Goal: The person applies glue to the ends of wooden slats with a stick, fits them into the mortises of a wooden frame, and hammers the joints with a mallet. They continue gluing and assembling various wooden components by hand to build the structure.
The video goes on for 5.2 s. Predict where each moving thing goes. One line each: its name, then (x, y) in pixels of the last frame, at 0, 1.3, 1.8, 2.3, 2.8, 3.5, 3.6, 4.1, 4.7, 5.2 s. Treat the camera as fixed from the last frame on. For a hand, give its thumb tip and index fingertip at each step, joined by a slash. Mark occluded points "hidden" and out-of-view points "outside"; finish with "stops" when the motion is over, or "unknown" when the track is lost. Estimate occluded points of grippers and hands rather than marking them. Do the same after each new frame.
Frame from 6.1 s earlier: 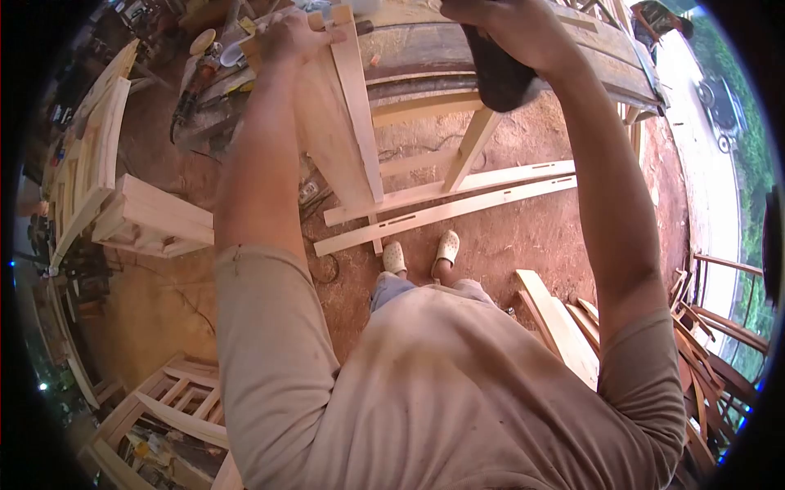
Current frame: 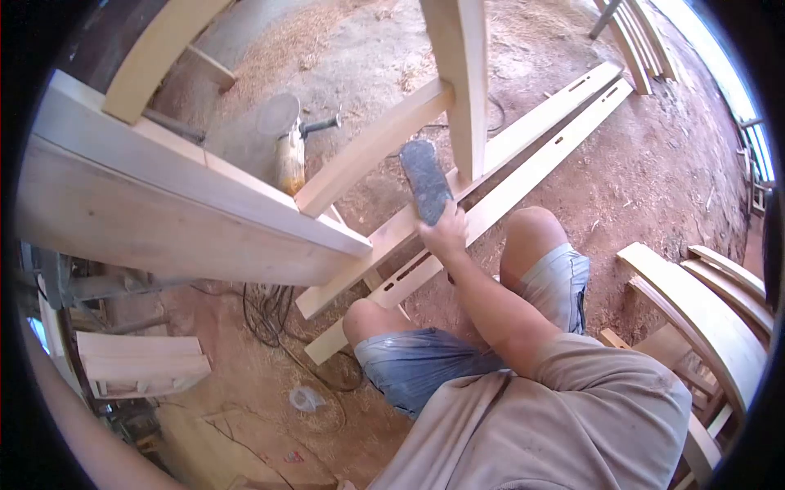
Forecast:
dark wooden club mallet: hidden (562, 144) (629, 86) hidden hidden hidden hidden hidden hidden hidden

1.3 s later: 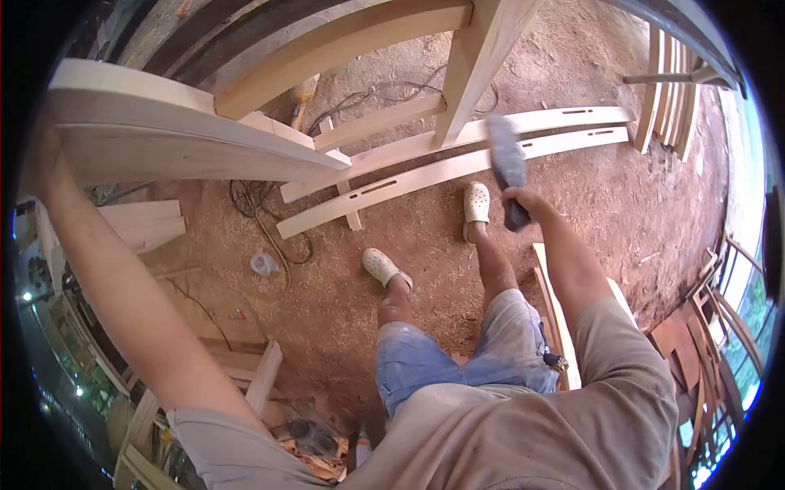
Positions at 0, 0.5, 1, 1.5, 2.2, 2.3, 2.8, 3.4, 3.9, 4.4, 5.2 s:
dark wooden club mallet: (508, 169) (556, 180) hidden hidden (697, 122) (687, 182) hidden hidden hidden hidden hidden
wide pale wooden slat with tenon ends: (571, 347) (571, 347) (571, 347) (571, 347) (571, 347) (571, 347) (571, 347) (571, 347) (571, 347) (571, 347) (561, 363)
right hand: (507, 184)/(509, 190) (554, 228)/(550, 224) unknown

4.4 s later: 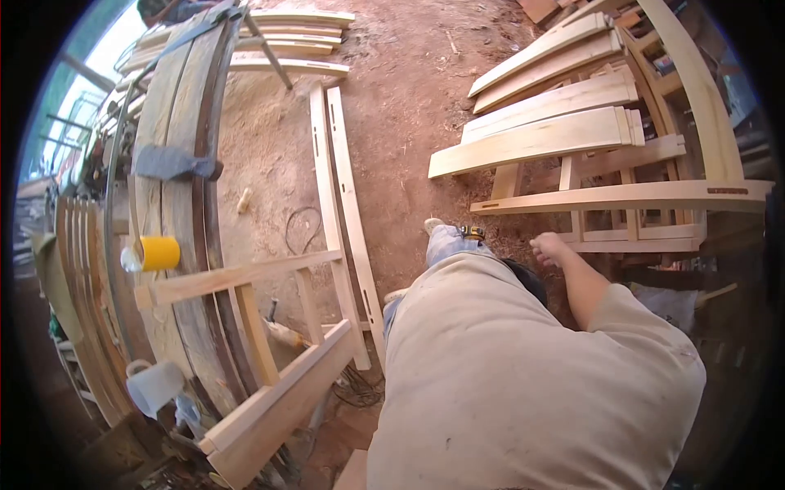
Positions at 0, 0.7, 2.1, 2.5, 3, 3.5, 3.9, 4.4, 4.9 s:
wide pale wooden slat with tenon ends: (530, 142) (549, 133) (451, 66) (423, 49) (422, 41) (421, 43) (418, 28) outside outside
left hand: (385, 374)/(387, 378) (371, 297)/(376, 301) (422, 70)/(435, 78) (400, 50)/(411, 45) (399, 47)/(410, 42) (393, 50)/(409, 50) (398, 40)/(409, 50) (369, 11)/(367, 22) outside
right hand: (529, 239)/(533, 244) (612, 125)/(626, 123) (482, 17)/(483, 20) (451, 18)/(457, 26) (448, 17)/(456, 26) (441, 31)/(451, 36) (435, 20)/(442, 7) outside outside

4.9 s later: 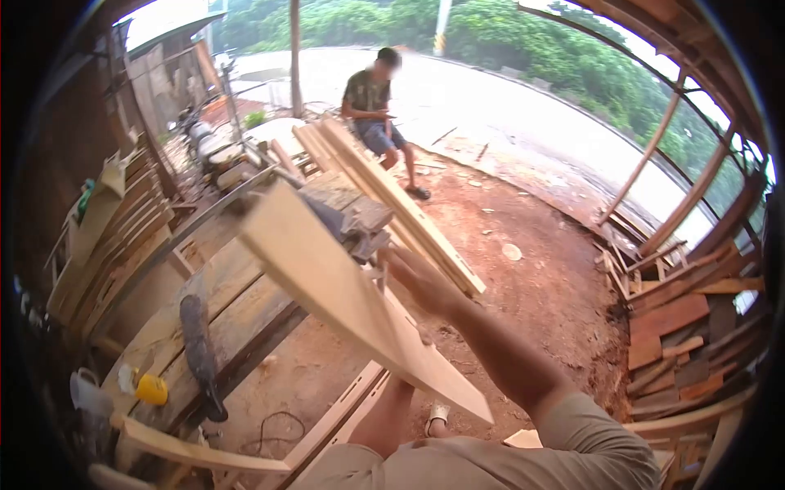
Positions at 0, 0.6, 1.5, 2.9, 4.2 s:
wide pale wooden slat with tenon ends: (356, 306) (375, 341) (278, 300) stops
thin wooden glue stick: hidden hidden hidden (136, 376) (410, 395)
left hand: (406, 340)/(418, 334) (319, 329)/(334, 320) (345, 377)/(346, 378) (273, 476)/(275, 480) (257, 390)/(266, 404)
right hand: (389, 259)/(381, 249) (521, 379)/(522, 371) (345, 343)/(357, 346) (143, 367)/(131, 352) (408, 400)/(417, 381)

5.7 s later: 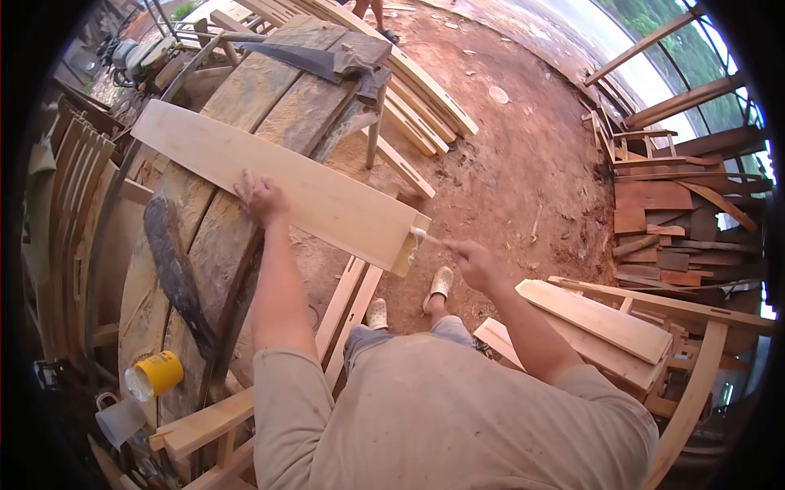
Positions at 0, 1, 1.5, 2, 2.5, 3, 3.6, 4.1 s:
thin wooden glue stick: (439, 243) (439, 261) (443, 244) (442, 231) (441, 229) (431, 261) (416, 294) (454, 248)
left hand: (263, 173)/(257, 171) (262, 174)/(252, 169) (262, 174)/(257, 171) (261, 173)/(253, 169) (263, 173)/(254, 170) (263, 172)/(260, 169) (281, 179)/(258, 176) (346, 226)/(342, 214)
right hand: (453, 252)/(447, 240) (456, 268)/(446, 258) (459, 255)/(450, 243) (460, 241)/(452, 229) (458, 239)/(451, 230) (445, 271)/(439, 259) (439, 301)/(428, 289) (469, 263)/(461, 252)

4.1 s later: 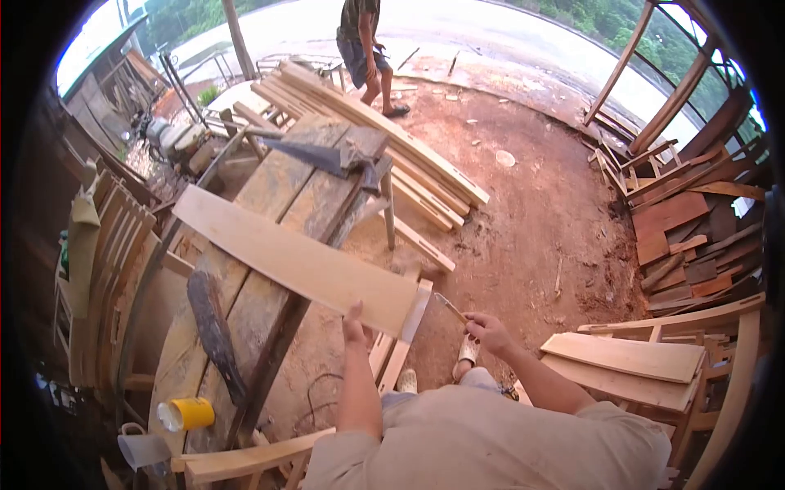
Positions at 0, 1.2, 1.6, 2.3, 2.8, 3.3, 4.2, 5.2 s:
thin wooden glue stick: (455, 311) (438, 302) (440, 323) (438, 326) (440, 276) (444, 292) (435, 320) (170, 363)
left hand: (359, 300)/(357, 290) (376, 244)/(357, 246) (321, 300)/(317, 302) (373, 392)/(374, 399) (390, 431)/(390, 438) (356, 433)/(358, 440) (366, 452)/(376, 455) (458, 483)/(466, 486)
right hand: (469, 323)/(463, 314) (451, 317)/(449, 301) (455, 332)/(445, 324) (458, 320)/(446, 317) (460, 281)/(451, 274) (456, 300)/(446, 291) (451, 330)/(442, 321) (178, 352)/(177, 348)

